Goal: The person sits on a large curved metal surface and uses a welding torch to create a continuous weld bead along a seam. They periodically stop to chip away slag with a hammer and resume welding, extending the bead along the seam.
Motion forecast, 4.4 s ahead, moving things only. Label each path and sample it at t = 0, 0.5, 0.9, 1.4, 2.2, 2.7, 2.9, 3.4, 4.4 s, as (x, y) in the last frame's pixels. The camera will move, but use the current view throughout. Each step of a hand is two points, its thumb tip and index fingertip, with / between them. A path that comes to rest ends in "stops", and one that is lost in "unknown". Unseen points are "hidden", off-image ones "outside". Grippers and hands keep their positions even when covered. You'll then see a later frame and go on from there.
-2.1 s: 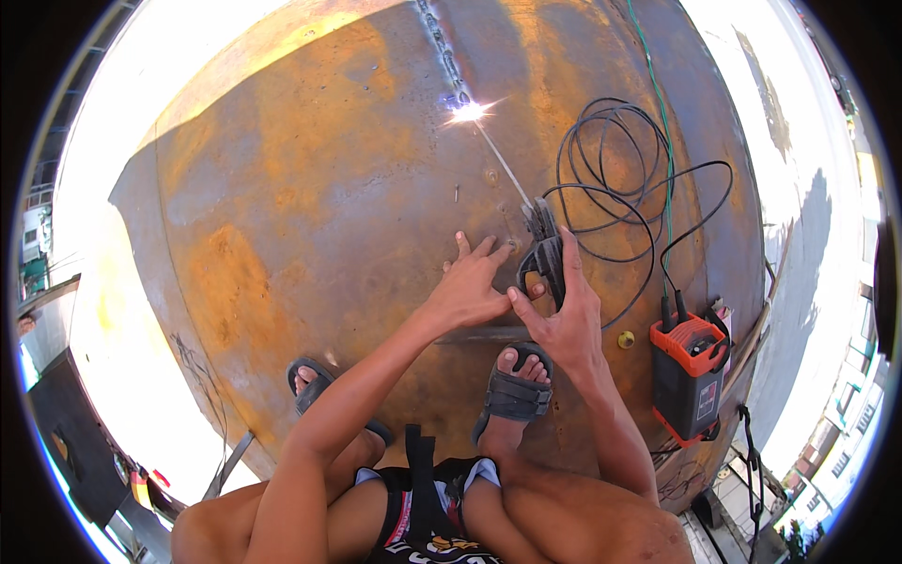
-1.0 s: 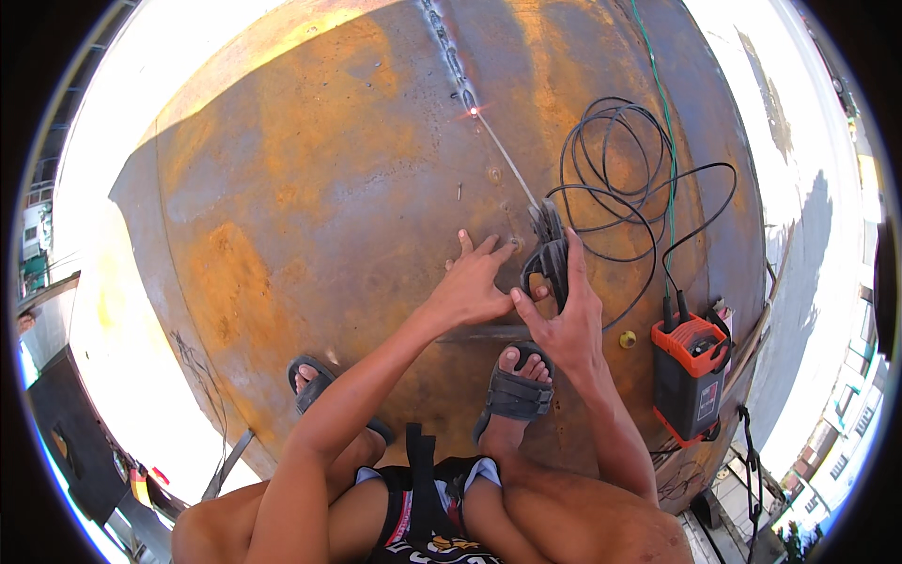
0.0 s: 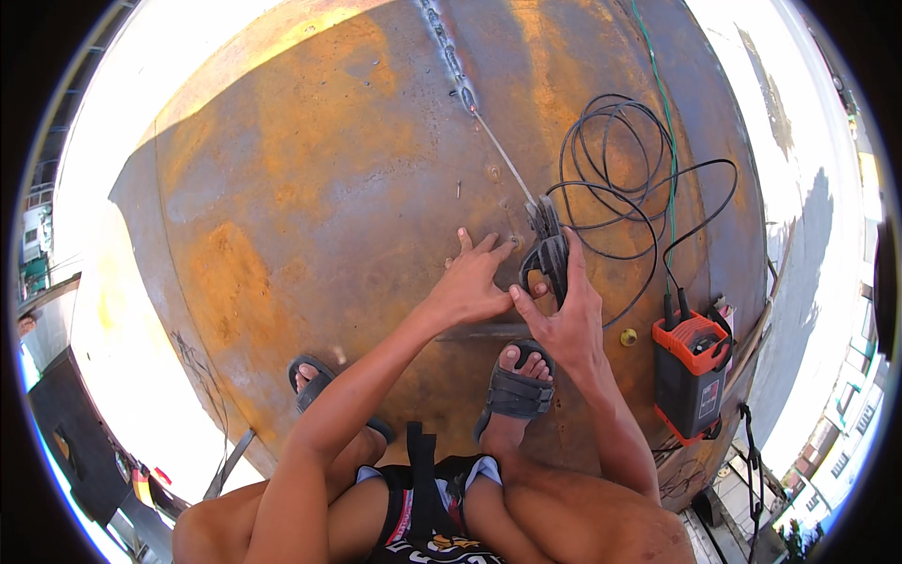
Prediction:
left hand: (533, 296)/(505, 242) (532, 292)/(504, 242) (534, 298)/(506, 241) (536, 298)/(506, 242) (534, 297)/(505, 241) (534, 296)/(506, 241) (534, 296)/(506, 242) (520, 295)/(509, 241) (536, 284)/(514, 220)

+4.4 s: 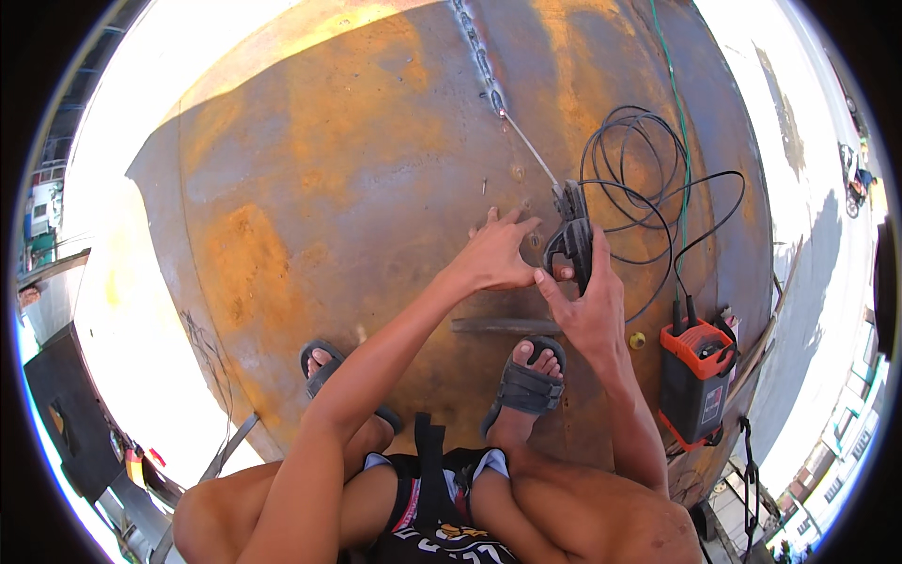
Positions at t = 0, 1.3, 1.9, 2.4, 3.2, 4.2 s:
left hand: (553, 280)/(533, 219) (553, 281)/(530, 222) (543, 279)/(530, 222) (552, 284)/(530, 223) (551, 283)/(530, 224) (532, 279)/(532, 223)

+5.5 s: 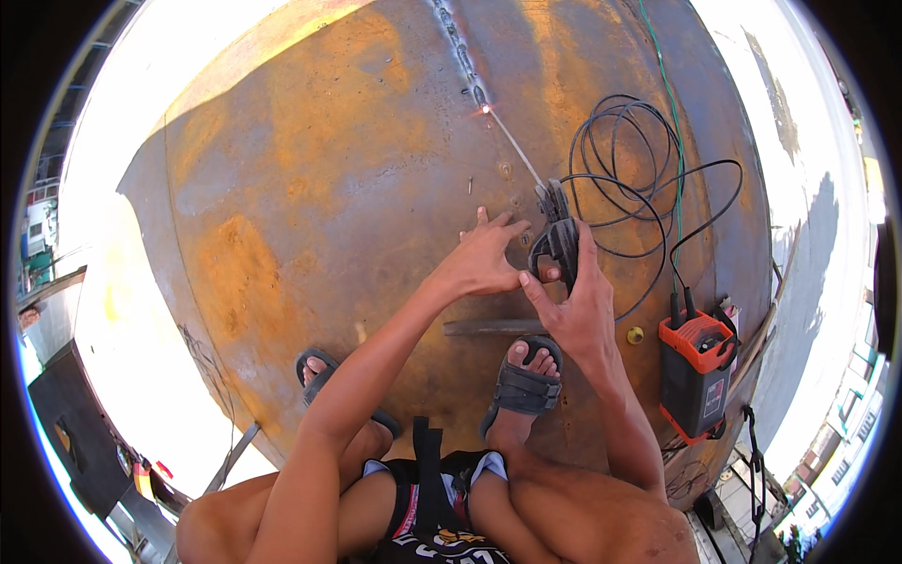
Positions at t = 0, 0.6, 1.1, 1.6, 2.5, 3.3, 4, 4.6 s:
right hand: (526, 276)/(579, 219) (526, 276)/(578, 219) (526, 275)/(577, 218) (525, 275)/(576, 217) (524, 279)/(580, 220) (553, 268)/(572, 228) (517, 291)/(574, 216) (526, 291)/(577, 223)

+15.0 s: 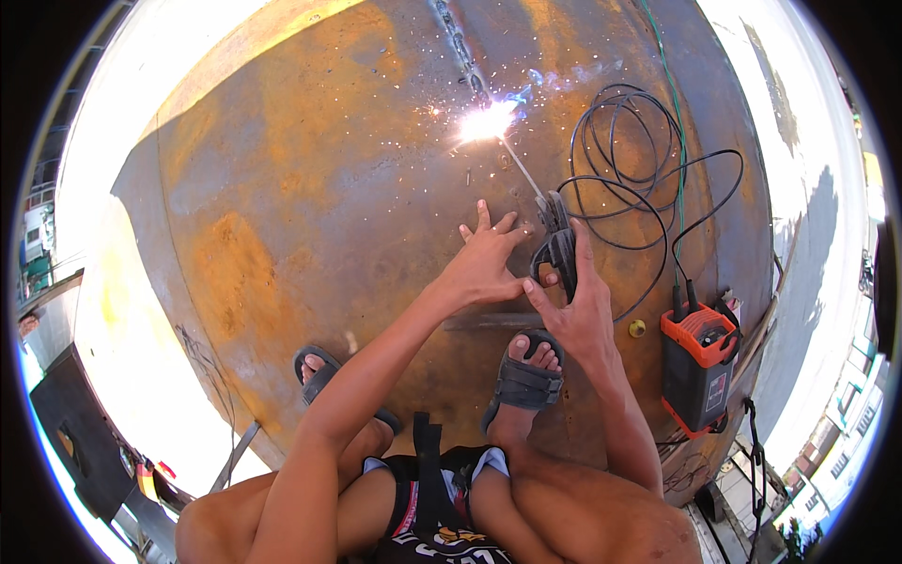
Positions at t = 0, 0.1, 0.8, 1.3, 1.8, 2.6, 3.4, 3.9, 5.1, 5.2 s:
black welding electrode holder with rod: (558, 243) (558, 243) (558, 244) (580, 250) (569, 247) (484, 180) (718, 281) (743, 269) (742, 242) (737, 245)
ball-peen hammer with wooden handle: (519, 320) (519, 320) (519, 320) (519, 320) (519, 320) (523, 320) (515, 329) (539, 255) (528, 167) (525, 158)
left hand: (537, 287)/(525, 228) (538, 287)/(526, 229) (529, 286)/(525, 229) (535, 287)/(529, 229) (539, 281)/(527, 231) (470, 187)/(471, 169) (706, 324)/(689, 282) (731, 324)/(718, 273) (731, 289)/(717, 249) (725, 295)/(712, 252)

